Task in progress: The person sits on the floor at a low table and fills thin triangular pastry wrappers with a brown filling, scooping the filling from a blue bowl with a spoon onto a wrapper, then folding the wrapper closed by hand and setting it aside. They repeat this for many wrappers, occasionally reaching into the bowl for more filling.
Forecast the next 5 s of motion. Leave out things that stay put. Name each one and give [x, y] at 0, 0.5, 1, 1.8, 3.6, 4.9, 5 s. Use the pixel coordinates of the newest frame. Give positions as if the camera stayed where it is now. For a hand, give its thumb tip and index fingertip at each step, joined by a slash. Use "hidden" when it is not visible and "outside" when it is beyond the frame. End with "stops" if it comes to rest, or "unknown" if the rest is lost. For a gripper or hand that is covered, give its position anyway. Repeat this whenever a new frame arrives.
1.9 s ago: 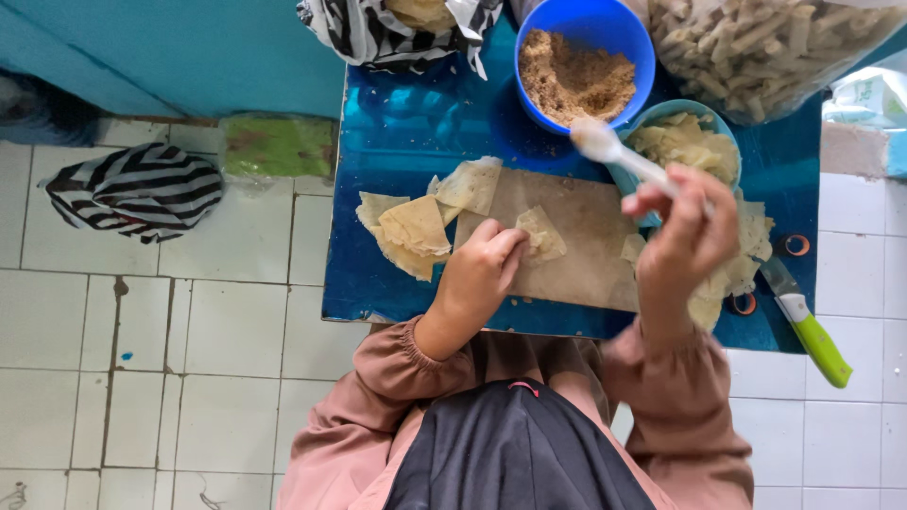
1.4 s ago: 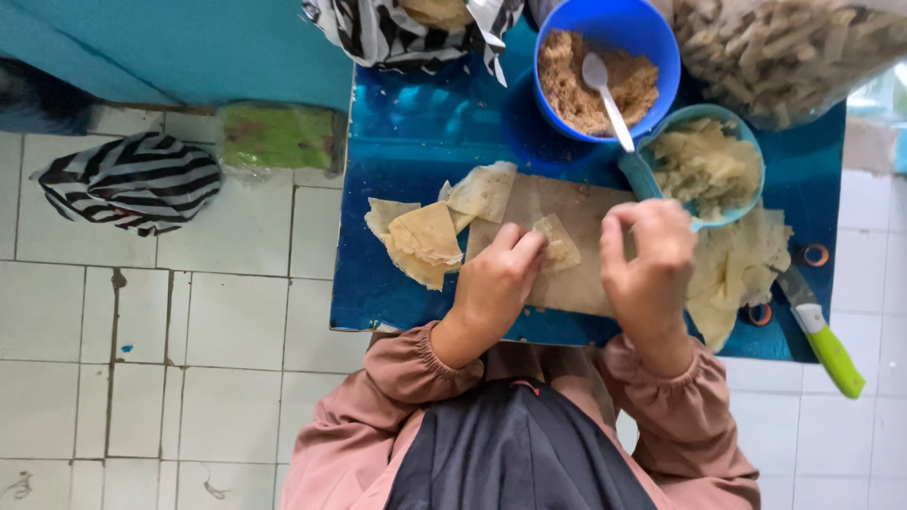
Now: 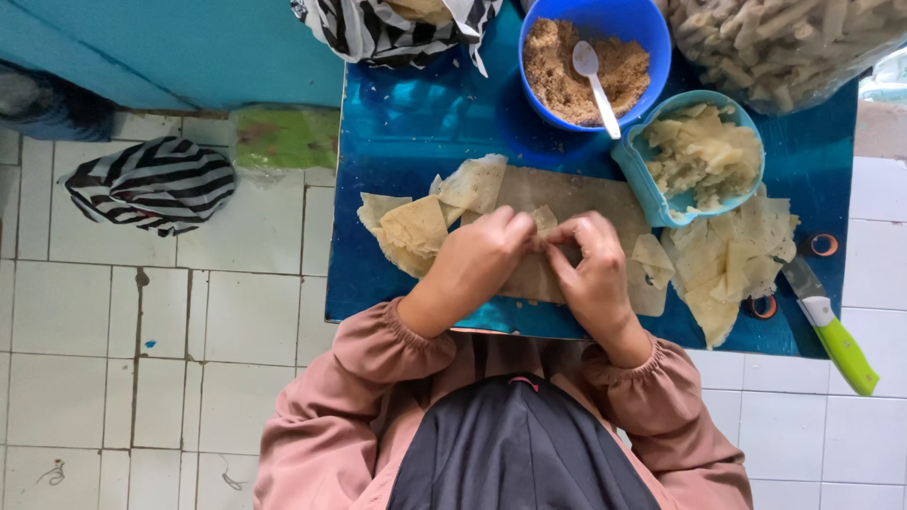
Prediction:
thin triangular pastry wrapper: [476, 183] [476, 183] [476, 183] [476, 183] [476, 183] [518, 211] [520, 213]
left hand: [525, 246]/[525, 236] [516, 250]/[523, 240] [521, 246]/[525, 238] [525, 246]/[540, 226] [453, 206]/[439, 160] [548, 249]/[531, 205] [560, 256]/[546, 215]
right hand: [547, 243]/[553, 240] [545, 244]/[549, 237] [545, 244]/[548, 233] [547, 247]/[549, 234] outside [642, 280]/[656, 260] [652, 273]/[663, 255]

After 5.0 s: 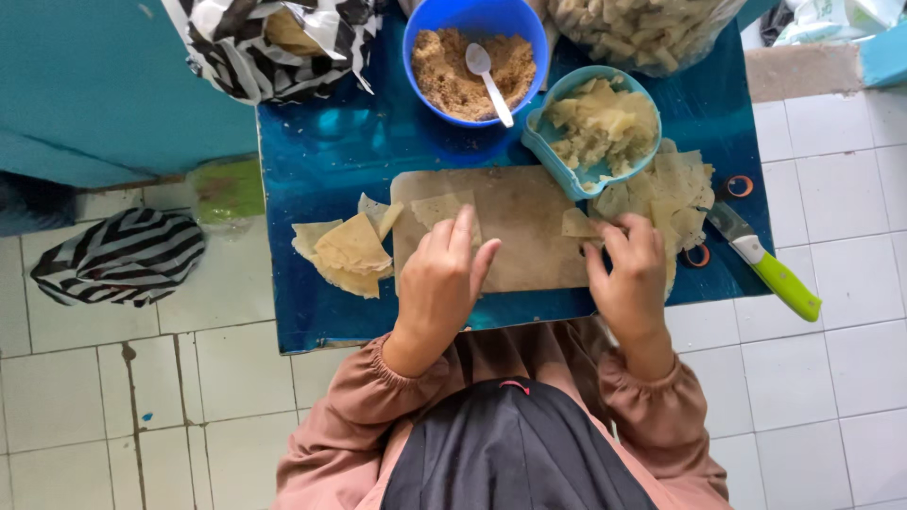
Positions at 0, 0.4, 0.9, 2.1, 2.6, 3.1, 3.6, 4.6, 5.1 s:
thin triangular pastry wrapper: [445, 213] [447, 217] [447, 217] [476, 225] [472, 214] [519, 240] [506, 243] [497, 249] [499, 247]
small pastry wrapper piece: [578, 224] [503, 261] [468, 282] [482, 243] hidden hidden hidden hidden hidden
left hand: [493, 245]/[471, 210] [511, 268]/[505, 235] [468, 277]/[474, 259] [465, 221]/[455, 209] [461, 224]/[455, 219] [507, 225]/[502, 215] [490, 236]/[476, 231] [485, 238]/[467, 235] [485, 240]/[466, 238]
right hand: [588, 245]/[591, 225] [534, 256]/[527, 250] [485, 281]/[477, 258] [507, 247]/[499, 235] [572, 191]/[571, 167] [568, 187]/[573, 176] [582, 193]/[586, 194] [547, 241]/[503, 208] [578, 219]/[578, 177]

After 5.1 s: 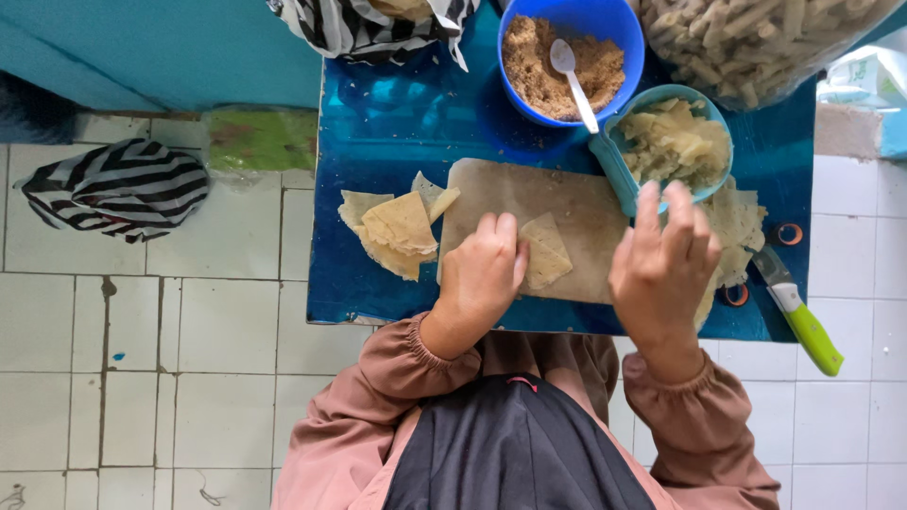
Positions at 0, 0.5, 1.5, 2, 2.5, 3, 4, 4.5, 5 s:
white plastic spoon: [575, 84] [575, 84] [645, 88] [586, 267] [576, 269] [627, 82] [589, 77] stops
left hand: [526, 242]/[508, 237] [529, 244]/[512, 239] [520, 242]/[507, 239] [517, 244]/[510, 241] [522, 245]/[515, 241] [526, 249]/[522, 247] stops
right hand: [628, 238]/[641, 197] [594, 164]/[635, 132] [722, 90]/[686, 91] [645, 290]/[625, 274] [624, 301]/[612, 286] [675, 112]/[658, 80] [552, 255]/[562, 246] [567, 260]/[577, 239] [552, 268]/[548, 253]

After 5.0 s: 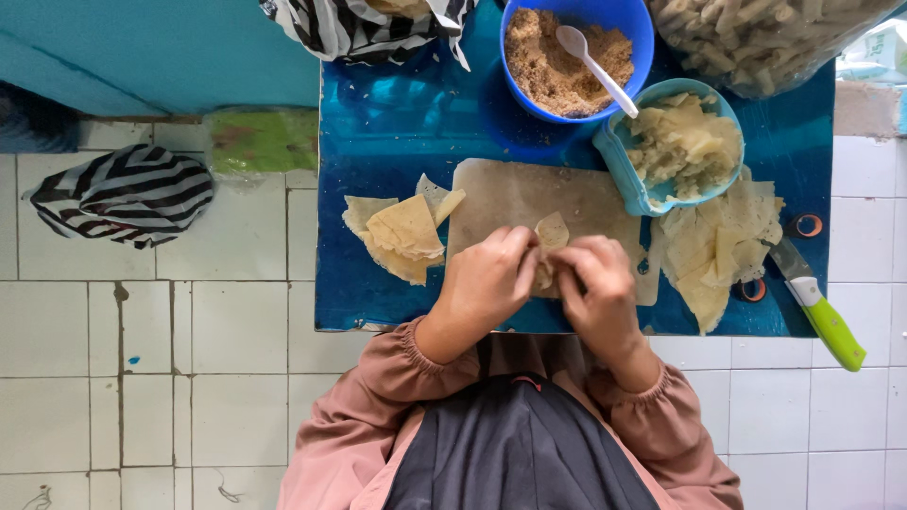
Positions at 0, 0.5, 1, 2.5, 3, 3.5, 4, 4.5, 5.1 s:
thin triangular pastry wrapper: [550, 245] [548, 240] [551, 238] [548, 235] [554, 233] [555, 228] [558, 196] hidden hidden
left hand: [535, 254]/[531, 246] [524, 268]/[526, 258] [531, 250]/[530, 244] [535, 233]/[536, 226] [531, 250]/[537, 236] [529, 244]/[542, 221] [503, 248]/[501, 197] [512, 281]/[508, 235] [486, 259]/[487, 233]
right hand: [561, 266]/[558, 252] [553, 256]/[557, 254] [550, 271]/[548, 255] [548, 248]/[552, 240] [557, 253]/[561, 235] [564, 241]/[561, 225] [575, 210]/[580, 190] outside [720, 225]/[719, 219]

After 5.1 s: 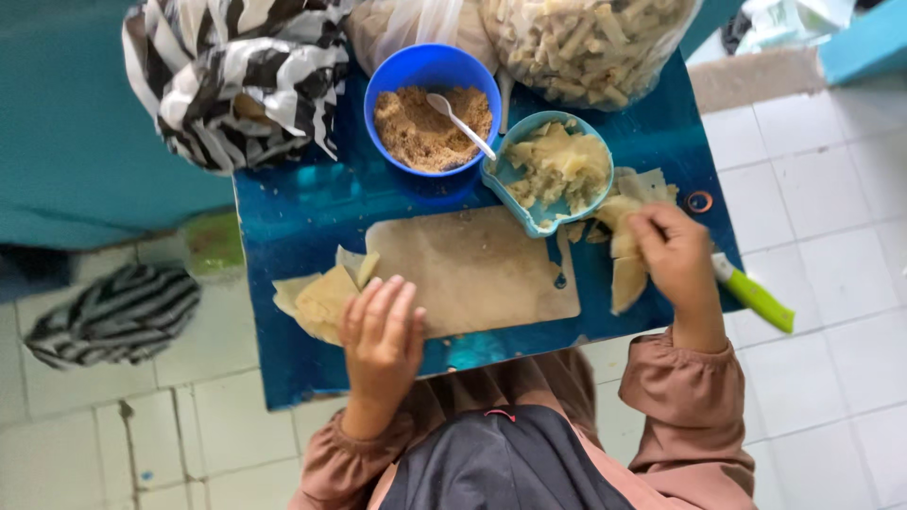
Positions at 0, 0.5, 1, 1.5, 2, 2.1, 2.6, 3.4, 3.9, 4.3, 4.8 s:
bunch of torn pastry wrappers: [628, 248] [657, 216] [443, 250] [483, 237] [457, 263] [468, 262] [449, 274] [417, 275] [366, 268] stops
thin triangular pastry wrapper: hidden hidden hidden hidden hidden hidden hidden [440, 306] [457, 255] [462, 287] [443, 261]
left hand: [417, 308]/[409, 285] [406, 301]/[401, 288] [437, 264]/[432, 227] [375, 269]/[365, 232] [445, 274]/[450, 248] [453, 275]/[462, 253] [421, 268]/[421, 255] [385, 255]/[400, 248] [424, 288]/[415, 266] [446, 280]/[462, 267] [433, 262]/[425, 254]
right hand: [634, 222]/[632, 217] [704, 184]/[678, 161] [471, 248]/[454, 232] [503, 225]/[491, 206] [485, 293]/[459, 279] [481, 276]/[468, 246] [508, 271]/[507, 237] [475, 311]/[468, 289] [475, 274]/[479, 268] [477, 289]/[471, 266] [470, 253]/[472, 237]

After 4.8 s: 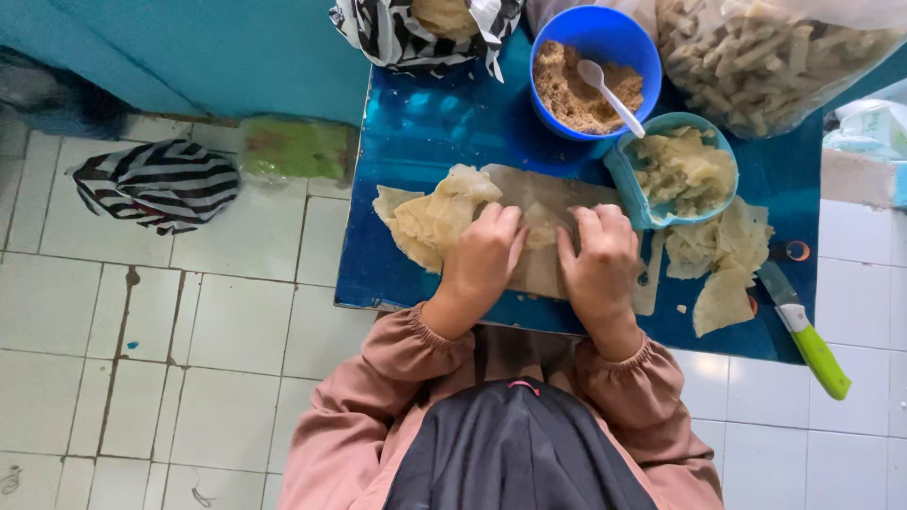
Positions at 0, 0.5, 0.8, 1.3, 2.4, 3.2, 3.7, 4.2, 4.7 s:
small pastry wrapper piece: hidden [496, 172] [561, 176] [519, 239] [547, 288] [525, 253] [545, 251] [552, 240] [549, 236]
left hand: [524, 226]/[518, 216] [459, 216]/[451, 204] [510, 229]/[521, 208] [525, 244]/[547, 252] [540, 284]/[537, 278] [517, 253]/[525, 245] [532, 252]/[534, 232] [536, 235]/[537, 218] [534, 237]/[510, 224]
right hand: [564, 229]/[574, 214] [520, 185]/[531, 177] [559, 191]/[570, 186] [552, 251]/[552, 238] [683, 281]/[698, 276] [698, 272]/[704, 253] [559, 242]/[564, 222] [651, 240]/[680, 200] [648, 235]/[635, 213]

